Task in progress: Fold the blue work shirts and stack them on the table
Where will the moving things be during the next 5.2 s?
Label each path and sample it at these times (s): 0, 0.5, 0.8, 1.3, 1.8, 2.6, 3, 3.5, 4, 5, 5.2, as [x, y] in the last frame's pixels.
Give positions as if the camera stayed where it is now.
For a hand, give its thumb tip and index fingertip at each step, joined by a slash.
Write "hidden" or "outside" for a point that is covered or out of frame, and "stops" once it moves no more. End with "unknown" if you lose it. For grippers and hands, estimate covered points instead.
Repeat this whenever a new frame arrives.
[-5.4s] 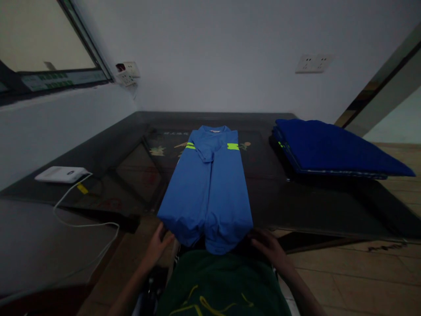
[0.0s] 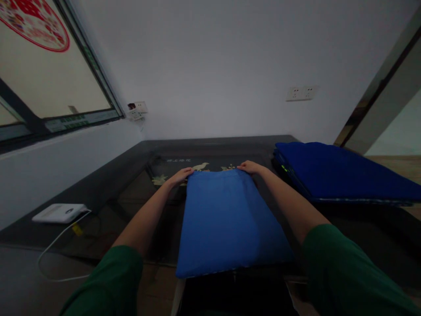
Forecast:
light blue work shirt: [226, 219] [226, 218] [225, 217] [226, 220] [229, 219] [230, 211] stops
left hand: [195, 171]/[195, 174] [196, 174]/[194, 179] [195, 173]/[194, 176] [218, 193]/[218, 183] [203, 182]/[196, 176] [224, 198]/[227, 187] [227, 221]/[232, 206] [232, 235]/[228, 209] [201, 238]/[208, 220] [190, 245]/[188, 227] [191, 247]/[188, 219]
right hand: [237, 168]/[240, 173] [237, 170]/[242, 171] [240, 168]/[241, 169] [232, 185]/[236, 175] [245, 179]/[248, 171] [230, 198]/[231, 186] [237, 196]/[237, 186] [230, 225]/[225, 204] [263, 230]/[255, 212] [280, 242]/[280, 229] [280, 242]/[276, 226]

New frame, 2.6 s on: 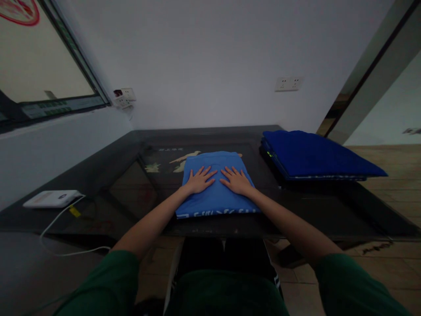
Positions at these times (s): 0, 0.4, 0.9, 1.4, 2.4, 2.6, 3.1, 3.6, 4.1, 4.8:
left hand: [214, 179]/[217, 171] [216, 197]/[221, 185] [220, 207]/[218, 188] [193, 212]/[200, 197] [183, 216]/[181, 203] [184, 217]/[181, 196] [180, 216]/[181, 203] [179, 212]/[182, 205] [175, 214]/[180, 206] [208, 206]/[210, 192]
right hand: [220, 179]/[221, 170] [226, 177]/[226, 169] [218, 199]/[215, 184] [247, 203]/[241, 190] [259, 209]/[260, 201] [259, 210]/[257, 199] [259, 210]/[256, 200] [259, 205]/[256, 200] [262, 205]/[256, 200] [238, 202]/[239, 188]

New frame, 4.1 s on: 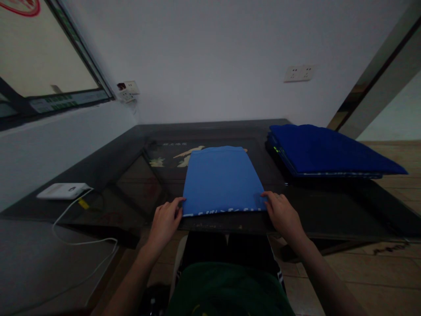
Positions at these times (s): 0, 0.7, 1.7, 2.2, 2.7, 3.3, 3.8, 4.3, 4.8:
light blue work shirt: [221, 180] [222, 179] [222, 179] [221, 180] [222, 180] [249, 157] [332, 121] [323, 145] [323, 147]
left hand: [180, 209]/[185, 201] [213, 202]/[215, 188] [216, 192]/[214, 180] [192, 160]/[191, 157] [198, 153]/[199, 152] [223, 135]/[219, 125] [290, 96]/[282, 86] [288, 137]/[289, 132] [288, 141]/[288, 133]
right hand: [268, 202]/[262, 197] [243, 199]/[244, 184] [237, 202]/[240, 185] [250, 171]/[255, 164] [253, 183]/[249, 182] [289, 154]/[276, 142] unknown

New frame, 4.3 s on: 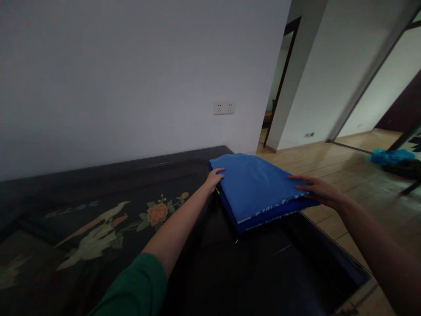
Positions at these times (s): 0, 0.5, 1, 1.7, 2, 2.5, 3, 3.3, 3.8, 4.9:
left hand: [225, 177]/[225, 169] [224, 183]/[223, 172] [253, 213]/[253, 197] [173, 249]/[179, 234] [127, 282]/[137, 272] [120, 309]/outside [126, 311]/outside [125, 314]/outside [126, 313]/outside [125, 314]/outside
right hand: [294, 189]/[288, 178] [296, 189]/[293, 184] [266, 192]/[261, 182] [259, 185]/[258, 177] [219, 200]/[218, 192] [131, 305]/outside [134, 299]/[143, 311] stops

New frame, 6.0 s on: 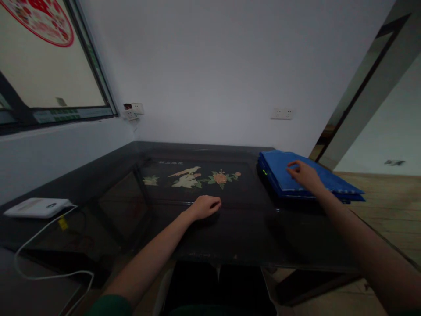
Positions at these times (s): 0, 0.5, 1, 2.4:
light blue work shirt: [297, 174] [298, 170] [296, 170] [264, 223]
left hand: [219, 205]/[219, 209] [219, 206]/[219, 209] [219, 207]/[219, 210] [235, 190]/[236, 193]
right hand: [287, 170]/[288, 168] [306, 176]/[316, 181] [313, 171]/[318, 174] [276, 154]/[287, 167]

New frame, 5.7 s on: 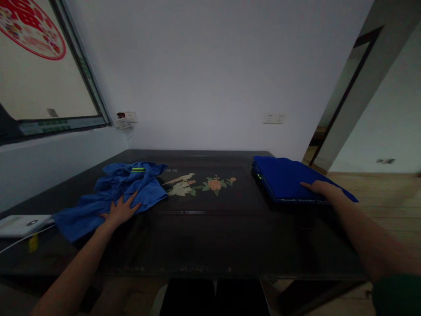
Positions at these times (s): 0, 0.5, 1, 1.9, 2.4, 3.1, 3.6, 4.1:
dark blue work shirt with Anji logo: [293, 179] [294, 178] [290, 171] [245, 186] [226, 162] [237, 239] [234, 221] [224, 181]
left hand: [142, 199]/[134, 191] [142, 193]/[139, 187] [140, 192]/[138, 184] [185, 180]/[184, 192] [126, 106]/[123, 115] [189, 219]/[191, 213] [175, 173]/[176, 175] [178, 114]/[172, 114]

